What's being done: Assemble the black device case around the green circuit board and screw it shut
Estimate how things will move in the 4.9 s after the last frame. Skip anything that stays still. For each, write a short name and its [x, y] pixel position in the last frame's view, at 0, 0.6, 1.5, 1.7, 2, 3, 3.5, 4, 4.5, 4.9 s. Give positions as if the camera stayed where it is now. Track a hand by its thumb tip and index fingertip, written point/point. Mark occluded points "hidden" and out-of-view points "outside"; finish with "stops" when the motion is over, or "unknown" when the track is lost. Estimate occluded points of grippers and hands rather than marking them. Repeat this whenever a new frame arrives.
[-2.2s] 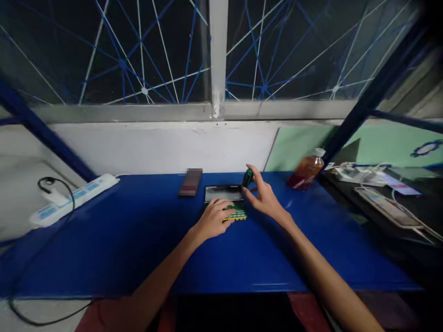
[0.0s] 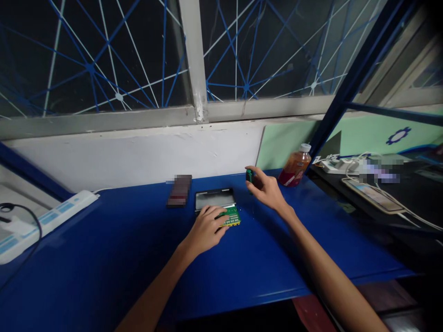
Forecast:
green and black screwdriver: [251, 182] [250, 184] [242, 189] [243, 188] [241, 188] [240, 190] [240, 189] [238, 191] [230, 189] [206, 188]
left hand: [228, 226]/[232, 220] [229, 226]/[233, 220] [230, 219]/[233, 222] [230, 219]/[232, 222] [229, 219]/[232, 223] [228, 220]/[230, 225] [228, 221]/[231, 226] [227, 220]/[230, 225] [218, 216]/[219, 211] [206, 208]/[210, 206]
right hand: [249, 183]/[246, 170] [248, 184]/[244, 172] [244, 180]/[246, 167] [244, 180]/[247, 166] [243, 182]/[246, 167] [241, 186]/[244, 169] [241, 186]/[244, 169] [239, 188]/[242, 170] [231, 187]/[233, 168] [204, 189]/[203, 172]

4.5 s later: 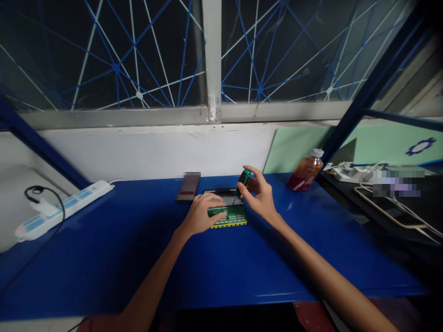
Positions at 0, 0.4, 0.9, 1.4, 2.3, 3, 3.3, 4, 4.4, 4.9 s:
green and black screwdriver: [239, 188] [217, 185] stops
left hand: [226, 214]/[227, 209] [214, 205]/[218, 203] stops
right hand: [240, 186]/[243, 168] [214, 186]/[214, 170] [215, 190]/[216, 173] [215, 192]/[214, 175] [218, 191]/[208, 180] [212, 192]/[207, 177] [217, 191]/[206, 176] [213, 192]/[206, 176] [216, 190]/[206, 177] [212, 191]/[206, 177]

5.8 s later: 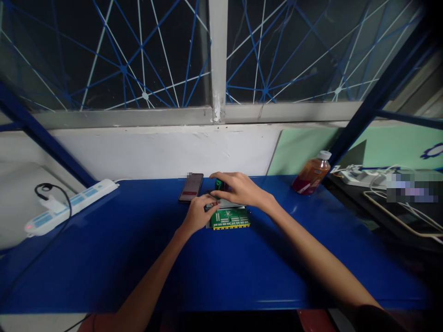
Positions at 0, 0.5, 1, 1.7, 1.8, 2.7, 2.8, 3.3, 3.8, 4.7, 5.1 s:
right hand: [215, 192]/[210, 179] [221, 190]/[211, 178] [223, 192]/[211, 179] [220, 193]/[210, 179] [223, 192]/[210, 179] [210, 192]/[220, 186] [209, 192]/[221, 186] [219, 195]/[211, 185] [211, 193]/[213, 188] [217, 194]/[209, 184] [218, 199]/[209, 184]

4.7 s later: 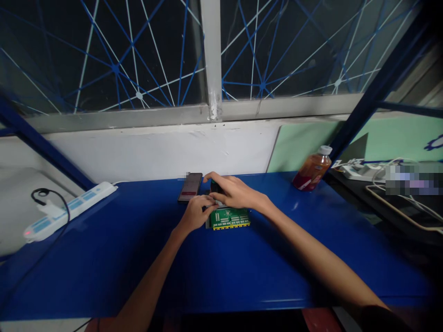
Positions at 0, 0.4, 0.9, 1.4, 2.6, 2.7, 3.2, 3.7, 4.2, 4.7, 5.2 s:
green and black screwdriver: [215, 188] [214, 192] [235, 171] [270, 200] [270, 203] [266, 199] stops
black case half with green circuit board: [228, 218] [229, 218] [228, 219] [228, 219] [230, 221] [230, 220] [230, 217] [227, 211] stops
left hand: [218, 206]/[220, 208] [217, 205]/[218, 208] [213, 202]/[217, 198] [204, 213]/[206, 210] [207, 212]/[210, 213] [207, 212]/[210, 214] [207, 212]/[210, 214] [203, 211]/[207, 212] [208, 213]/[205, 220] [205, 209]/[202, 220] [205, 209]/[202, 219]
right hand: [215, 194]/[206, 184] [216, 199]/[206, 184] [232, 178]/[229, 154] [264, 198]/[263, 187] [264, 194]/[266, 192] [256, 202]/[256, 197] [246, 220]/[242, 209] [243, 215]/[250, 217] [244, 209]/[253, 217] [242, 214]/[251, 214] [243, 224]/[252, 216]

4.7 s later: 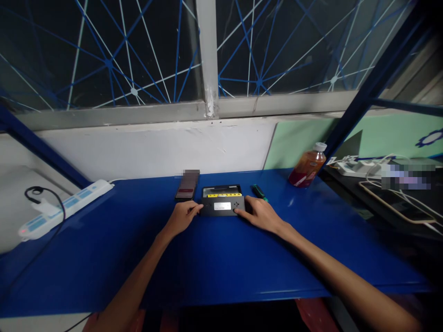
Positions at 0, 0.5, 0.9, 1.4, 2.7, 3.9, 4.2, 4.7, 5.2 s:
left hand: [202, 205]/[198, 216] [202, 206]/[199, 216] [203, 205]/[199, 214] [204, 205]/[198, 216] [212, 209]/[208, 198] [211, 219]/[209, 198] [211, 220]/[209, 198] [207, 217]/[207, 199] [208, 218]/[207, 198]
right hand: [237, 210]/[246, 210] [239, 219]/[248, 212] [238, 217]/[248, 212] [239, 214]/[248, 210] [240, 218]/[235, 188] [239, 217]/[236, 194] stops

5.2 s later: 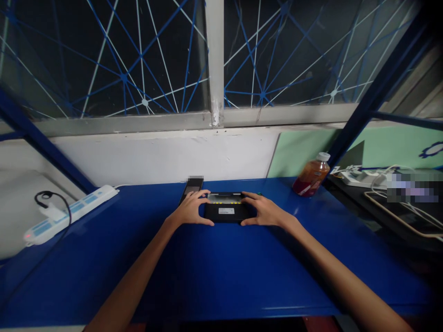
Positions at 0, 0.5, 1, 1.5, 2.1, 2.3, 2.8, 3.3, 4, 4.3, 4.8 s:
right hand: [243, 226]/[240, 202] [246, 229]/[241, 204] [247, 229]/[241, 205] [245, 226]/[241, 203] [244, 220]/[240, 201] [244, 220]/[240, 201] [243, 219]/[240, 201] [243, 217]/[240, 198] [242, 218]/[239, 199] stops

